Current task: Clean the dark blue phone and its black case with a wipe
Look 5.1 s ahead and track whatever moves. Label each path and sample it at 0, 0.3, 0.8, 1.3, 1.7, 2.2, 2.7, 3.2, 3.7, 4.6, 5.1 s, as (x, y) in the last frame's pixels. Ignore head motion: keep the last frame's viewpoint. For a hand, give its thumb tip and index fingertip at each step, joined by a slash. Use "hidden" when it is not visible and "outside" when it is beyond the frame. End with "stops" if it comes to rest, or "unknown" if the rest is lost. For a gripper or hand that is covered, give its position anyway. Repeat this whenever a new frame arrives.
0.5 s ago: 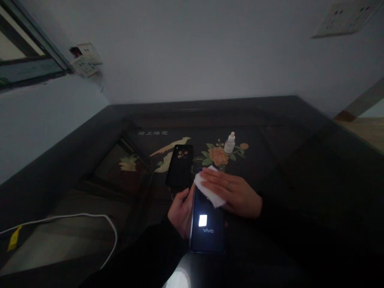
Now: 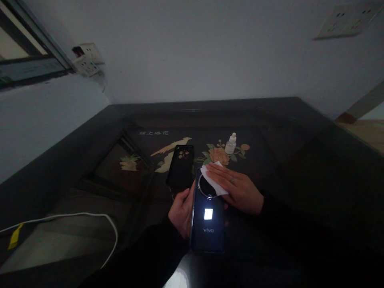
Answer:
dark blue phone: (208, 209) (207, 207) (204, 205) (204, 206) (199, 203) (204, 204) (207, 220) (209, 201) (209, 199) (205, 201) (203, 201)
white wipe: (214, 179) (207, 202) (225, 175) (214, 184) (208, 200) (236, 166) (206, 194) (200, 244) (204, 236) (207, 242) (212, 253)
left hand: (194, 186)/(206, 182) (191, 183)/(201, 180) (187, 184)/(210, 179) (186, 186)/(203, 178) (184, 179)/(197, 173) (185, 183)/(207, 175) (194, 188)/(205, 182) (182, 184)/(202, 181) (182, 183)/(205, 179) (180, 180)/(202, 173) (179, 179)/(200, 173)
right hand: (216, 193)/(205, 176) (213, 222)/(197, 200) (231, 191)/(217, 172) (219, 201)/(207, 178) (214, 214)/(200, 194) (240, 173)/(225, 159) (209, 211)/(197, 190) (209, 240)/(192, 232) (211, 241)/(193, 231) (214, 243)/(198, 234) (219, 247)/(202, 239)

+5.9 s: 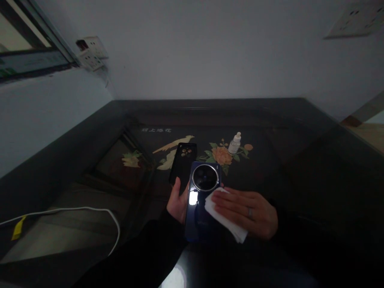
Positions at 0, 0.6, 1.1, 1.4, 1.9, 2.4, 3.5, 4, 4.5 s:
dark blue phone: (202, 201) (205, 203) (206, 203) (204, 202) (209, 205) (207, 210) (202, 215) (200, 213) (199, 200)
white wipe: (224, 216) (219, 214) (239, 170) (230, 194) (227, 177) (210, 210) (204, 180) (195, 208) (181, 266)
left hand: (183, 178)/(204, 173) (185, 179)/(204, 172) (184, 178)/(206, 176) (183, 178)/(205, 173) (190, 181)/(207, 178) (185, 181)/(206, 175) (191, 180)/(204, 176) (186, 182)/(194, 184) (188, 181)/(206, 178)
right hand: (232, 221)/(215, 212) (228, 216)/(212, 206) (243, 178)/(231, 161) (234, 212)/(220, 188) (227, 191)/(217, 174) (215, 224)/(201, 205) (205, 193)/(194, 178) (197, 217)/(186, 200) (183, 266)/(172, 253)

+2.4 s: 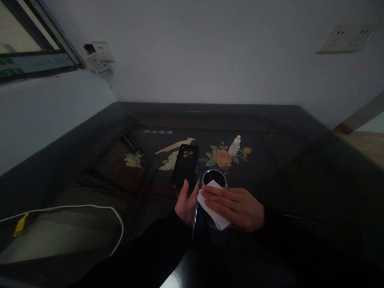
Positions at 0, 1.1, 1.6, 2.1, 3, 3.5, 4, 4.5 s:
dark blue phone: (209, 208) (205, 212) (202, 211) (201, 199) (197, 195) (199, 198) (202, 202) (202, 205)
white wipe: (213, 206) (208, 178) (200, 203) (187, 257) (237, 244) (231, 190) (222, 242) (232, 224)
left hand: (188, 180)/(208, 175) (194, 179)/(207, 176) (189, 182)/(197, 183) (191, 181)/(208, 178) (188, 178)/(209, 175) unknown
right hand: (218, 219)/(205, 202) (209, 190)/(199, 176) (202, 212)/(191, 196) (189, 257)/(179, 246) (240, 246)/(223, 238) (235, 204)/(221, 187) (227, 246)/(209, 238) (239, 223)/(223, 210)

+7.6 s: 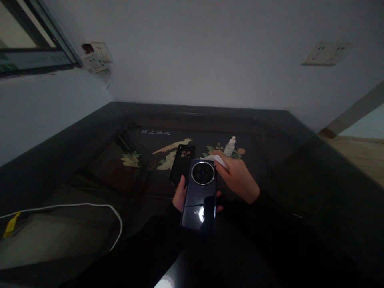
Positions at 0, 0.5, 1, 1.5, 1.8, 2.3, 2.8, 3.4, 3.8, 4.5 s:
dark blue phone: (200, 195) (196, 190) (195, 190) (197, 192) (201, 195) (198, 193) (197, 194) (199, 179) (218, 169) (221, 177)
white wipe: (218, 161) (213, 167) (210, 169) (240, 146) (204, 168) (211, 183) (231, 168) (238, 171) stops
left hand: (185, 174)/(211, 179) (183, 172)/(205, 172) (183, 173)/(202, 177) (184, 172)/(207, 174) (185, 172)/(204, 171) (179, 173)/(201, 172) (182, 173)/(209, 177) (196, 168)/(197, 161) (214, 172)/(192, 152) (180, 160)/(178, 155)
right hand: (215, 162)/(209, 162) (217, 170)/(215, 171) (215, 178)/(205, 167) (236, 153)/(229, 153) (212, 177)/(199, 164) (218, 190)/(205, 180) (235, 176)/(228, 164) (229, 180)/(222, 172) (225, 180)/(228, 160) (233, 175)/(230, 164)

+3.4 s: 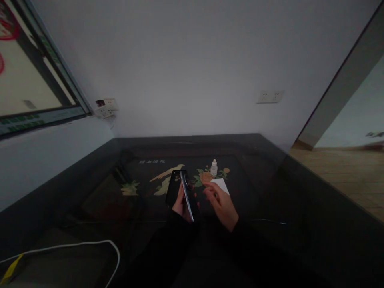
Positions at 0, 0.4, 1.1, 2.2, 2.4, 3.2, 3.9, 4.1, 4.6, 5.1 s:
dark blue phone: (189, 196) (201, 186) (205, 192) (202, 193) (201, 192) stops
black phone case: (174, 187) (174, 187) (179, 188) (200, 194) stops
left hand: (185, 187)/(187, 182) (198, 188)/(182, 175) (174, 183)/(172, 179) (202, 194)/(192, 184) (203, 194)/(191, 183) (207, 198)/(193, 187) (198, 194)/(192, 184) stops
right hand: (208, 191)/(204, 187) (207, 193)/(208, 178) (212, 189)/(212, 181) (210, 193)/(210, 179) (208, 194)/(208, 178) (207, 194)/(206, 178) (211, 197)/(208, 189) (206, 206)/(201, 201) (206, 205)/(203, 197) (205, 204)/(203, 198)

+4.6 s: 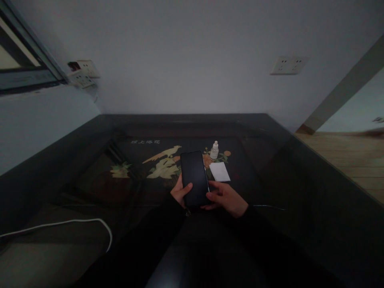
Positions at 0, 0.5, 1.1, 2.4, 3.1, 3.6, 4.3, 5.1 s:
dark blue phone: (195, 178) (196, 179) (200, 184) (203, 181) (195, 172) (196, 170) (197, 169) (200, 168)
black phone case: (194, 179) (195, 179) (199, 185) (202, 182) (194, 173) (196, 171) (197, 169) (200, 169)
left hand: (193, 183)/(190, 169) (194, 183)/(191, 170) (197, 187)/(195, 169) (196, 187)/(195, 173) (193, 169)/(187, 158) (195, 171)/(191, 164) (198, 187)/(191, 168) (200, 184)/(189, 168)
right hand: (205, 194)/(201, 183) (204, 194)/(201, 184) (214, 176)/(209, 165) (214, 157)/(210, 155) (202, 178)/(201, 167) (205, 175)/(202, 165) (207, 174)/(207, 166) (222, 176)/(219, 169)

